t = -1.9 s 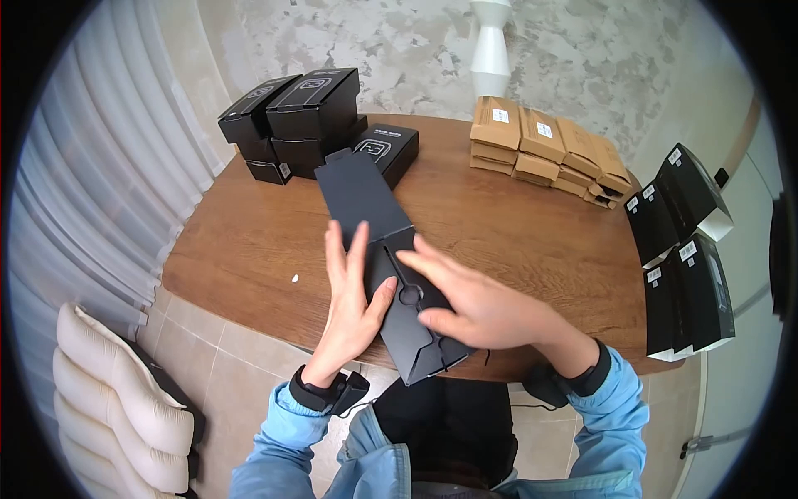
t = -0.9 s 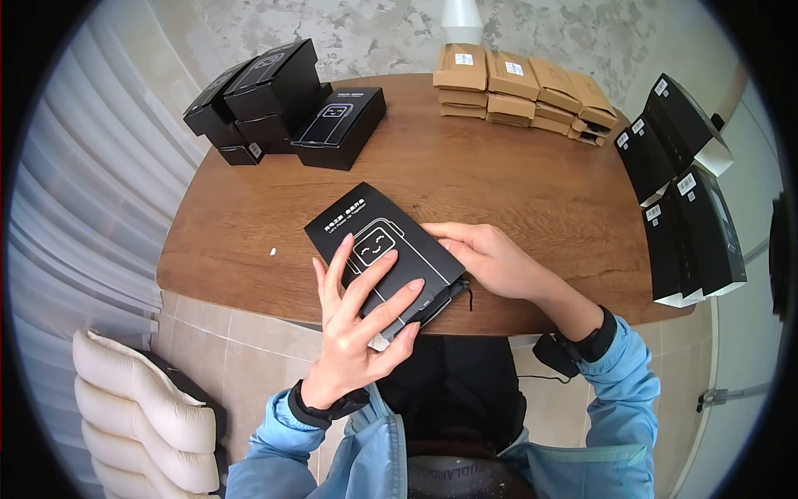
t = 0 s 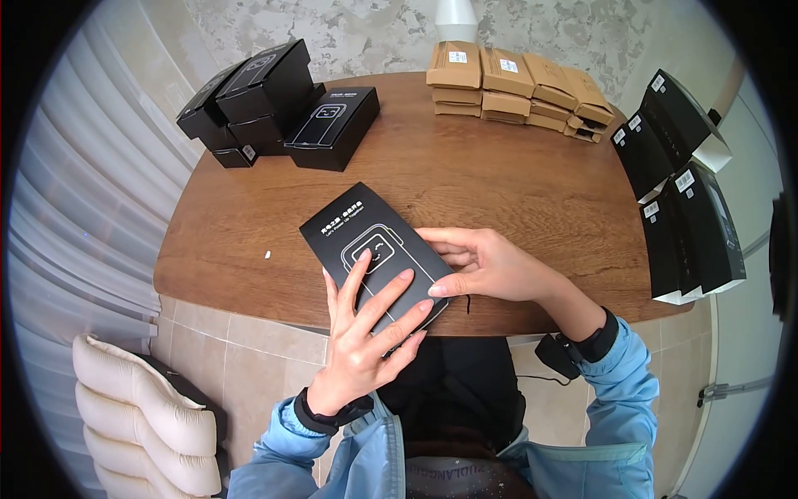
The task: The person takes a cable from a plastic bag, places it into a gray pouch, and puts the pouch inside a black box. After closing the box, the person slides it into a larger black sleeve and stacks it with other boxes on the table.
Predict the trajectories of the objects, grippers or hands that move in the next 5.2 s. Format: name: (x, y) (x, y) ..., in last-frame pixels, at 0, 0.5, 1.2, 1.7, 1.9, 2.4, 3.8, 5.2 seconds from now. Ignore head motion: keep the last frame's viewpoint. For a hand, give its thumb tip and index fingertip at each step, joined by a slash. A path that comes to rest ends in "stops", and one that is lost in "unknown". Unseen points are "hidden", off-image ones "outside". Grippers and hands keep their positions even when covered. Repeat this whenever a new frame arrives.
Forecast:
black box with robot face: (377, 257) (376, 253) (378, 247) (378, 241) (382, 245) (390, 232) (388, 111) (396, 188)
black printed sleeve: (707, 227) (707, 227) (707, 227) (707, 227) (707, 227) (707, 227) (707, 227) (555, 198)
left hand: (413, 335)/(426, 306) (420, 336)/(429, 309) (416, 332)/(426, 306) (419, 329)/(422, 308) (418, 331)/(421, 310) (387, 317)/(395, 296) (391, 153)/(350, 114) (327, 248)/(356, 166)
right hand: (435, 289)/(412, 235) (438, 298)/(416, 225) (444, 304)/(427, 229) (443, 319)/(424, 264) (447, 323)/(432, 289) (454, 316)/(442, 287) (460, 182)/(449, 182) (626, 220)/(616, 238)

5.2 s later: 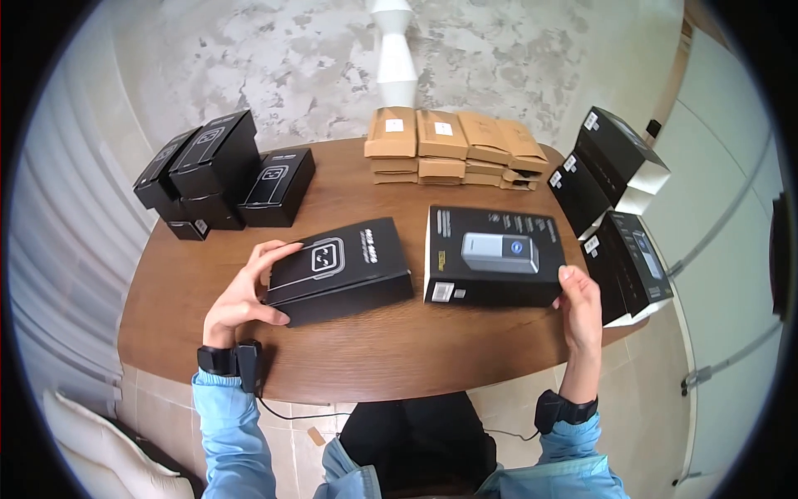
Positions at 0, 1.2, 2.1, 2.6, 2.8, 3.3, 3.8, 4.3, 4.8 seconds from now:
black box with robot face: (339, 269) (357, 279) (354, 251) (368, 254) hidden hidden hidden hidden hidden
black printed sleeve: (493, 256) (482, 273) (451, 246) (439, 255) (431, 252) (405, 262) (165, 295) stops
left hand: (282, 329)/(301, 249) (303, 330)/(330, 265) (342, 245)/(336, 211) (341, 221)/(364, 206) (348, 219)/(372, 206) (371, 311)/(370, 233) (169, 338)/(136, 304) (159, 327)/(129, 303) (274, 237)/(270, 201)
right hand: (562, 267)/(555, 286) (547, 274)/(538, 283) (501, 201)/(487, 196) (494, 207)/(482, 201) (490, 207)/(479, 203) (486, 215)/(467, 211) (502, 205)/(486, 205) (658, 284)/(636, 285) (677, 310)/(659, 317)

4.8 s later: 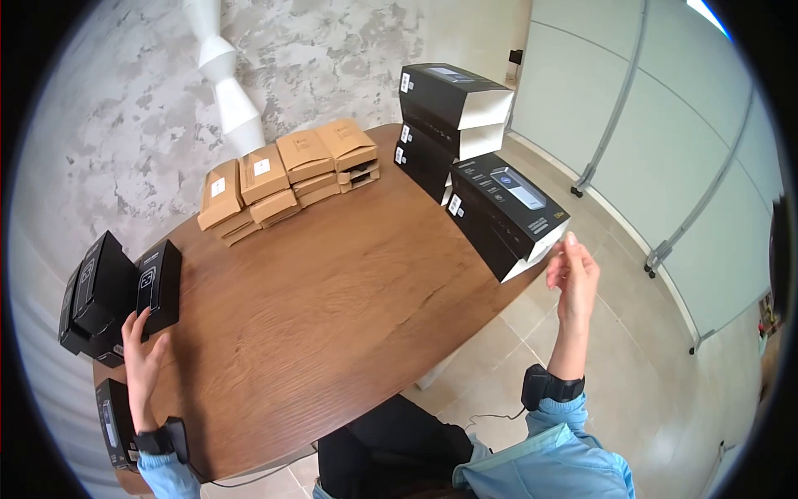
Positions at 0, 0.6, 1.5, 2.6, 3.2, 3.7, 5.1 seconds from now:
black box with robot face: (157, 284) (155, 280) (199, 320) (255, 361) (254, 358) (251, 358) hidden
black printed sleeve: (511, 206) (508, 207) (380, 284) (374, 297) (370, 296) (348, 303) hidden
left hand: (162, 340)/(146, 311) (170, 295)/(145, 284) (191, 374)/(172, 320) (219, 417)/(228, 362) (227, 415)/(229, 357) (197, 347)/(206, 320) unknown
right hand: (575, 233)/(557, 248) (559, 231)/(556, 249) (433, 268)/(432, 281) (424, 264)/(415, 276) (418, 261)/(410, 271) (400, 248)/(398, 232) unknown

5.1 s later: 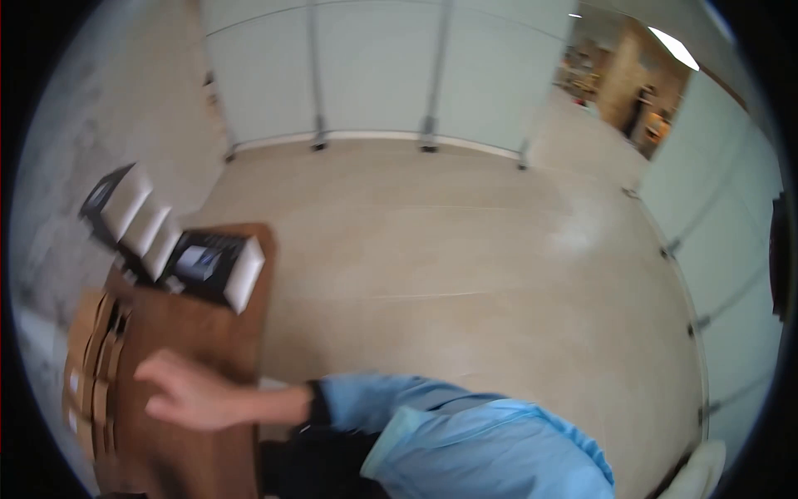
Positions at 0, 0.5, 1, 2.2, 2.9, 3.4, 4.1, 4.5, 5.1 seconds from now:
black box with robot face: hidden hidden hidden hidden outside outside outside (194, 498) outside
black printed sleeve: (214, 266) (214, 266) (228, 246) (194, 341) (181, 370) (192, 401) (194, 403) (194, 408) (197, 448)

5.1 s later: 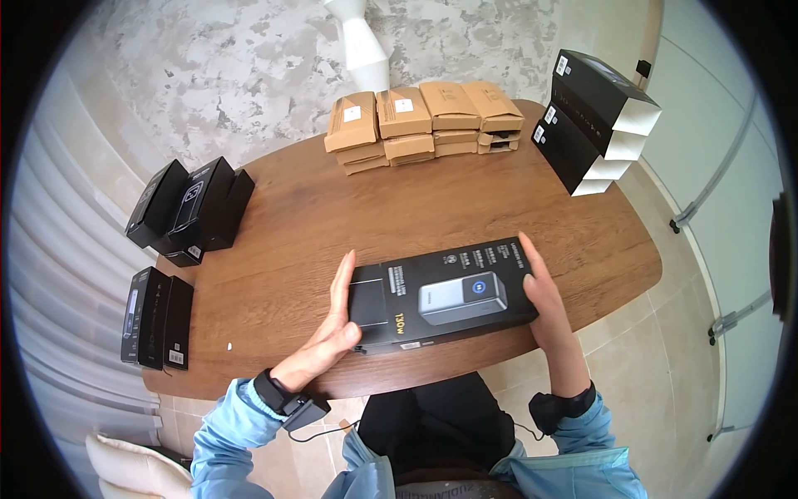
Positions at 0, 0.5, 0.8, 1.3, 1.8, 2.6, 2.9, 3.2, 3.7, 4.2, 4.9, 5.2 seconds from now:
black box with robot face: (202, 201) (202, 201) (202, 201) (202, 201) (202, 201) (197, 199) (199, 198) (208, 199) (400, 288) (409, 282) (408, 276) (410, 284)
black printed sleeve: (459, 293) (408, 299) (175, 247) (139, 295) (131, 308) stops
black printed sleeve: (605, 90) (605, 90) (605, 90) (607, 83) (612, 102) (531, 263) (539, 263) (543, 260) (538, 262) (535, 266) (533, 263) (520, 270)
left hand: (352, 331)/(351, 262) (377, 364)/(367, 277) (171, 332)/(123, 296) (134, 333)/(103, 317) (123, 344)/(99, 330) (216, 215)/(170, 213) (212, 217)/(169, 215) (211, 221)/(177, 214) (337, 343)/(340, 265) (349, 340)/(354, 263) (354, 336)/(365, 264) (372, 341)/(382, 258)
right hand: (522, 279)/(522, 237) (516, 261)/(505, 235) (660, 147)/(649, 145) (639, 88)/(642, 104) (691, 149)/(678, 134) (594, 253)/(576, 250) (595, 251)/(584, 249) (600, 248)/(592, 251) (598, 242)/(586, 248) (591, 243)/(582, 250) (588, 247)/(584, 217) (582, 248)/(570, 220)

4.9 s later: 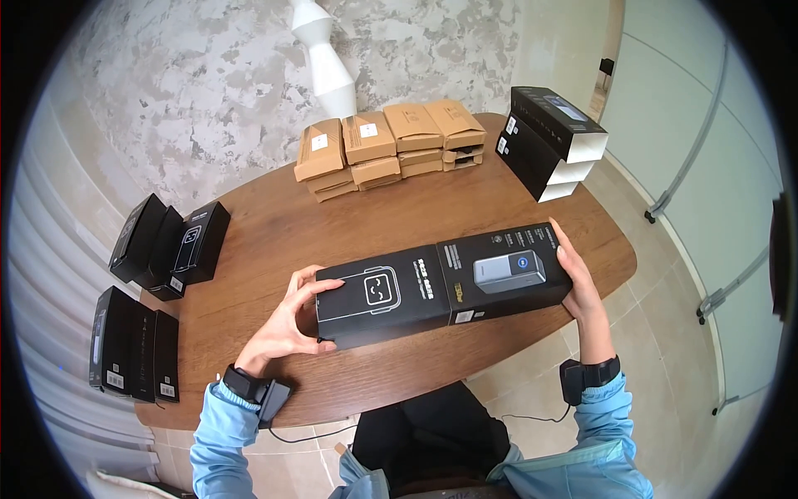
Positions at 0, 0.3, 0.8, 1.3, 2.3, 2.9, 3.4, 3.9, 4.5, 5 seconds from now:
black box with robot face: (201, 242) (201, 242) (201, 242) (201, 242) (201, 242) (201, 242) (200, 230) (208, 227) (257, 222) (349, 339)
black printed sleeve: (504, 272) (492, 279) (443, 291) (371, 299) (181, 353) (172, 357) stops
black printed sleeve: (559, 121) (559, 121) (559, 121) (559, 121) (559, 121) (559, 121) (559, 121) (559, 121) (551, 135) (481, 275)
left hand: (335, 357)/(339, 287) (353, 360)/(355, 281) (394, 362)/(387, 262) (332, 375)/(310, 299) (194, 398)/(158, 382) (227, 262)/(198, 241) (220, 240)/(191, 244) (218, 244)/(187, 240) (231, 289)/(209, 234) (303, 405)/(300, 332)
right hand: (555, 250)/(550, 222) (548, 251)/(536, 226) (503, 258)/(493, 235) (498, 270)/(479, 238) (513, 255)/(501, 231) (579, 205)/(565, 190) (605, 209)/(592, 196) (600, 153)/(588, 155) (620, 162)/(614, 168) (537, 251)/(532, 263)

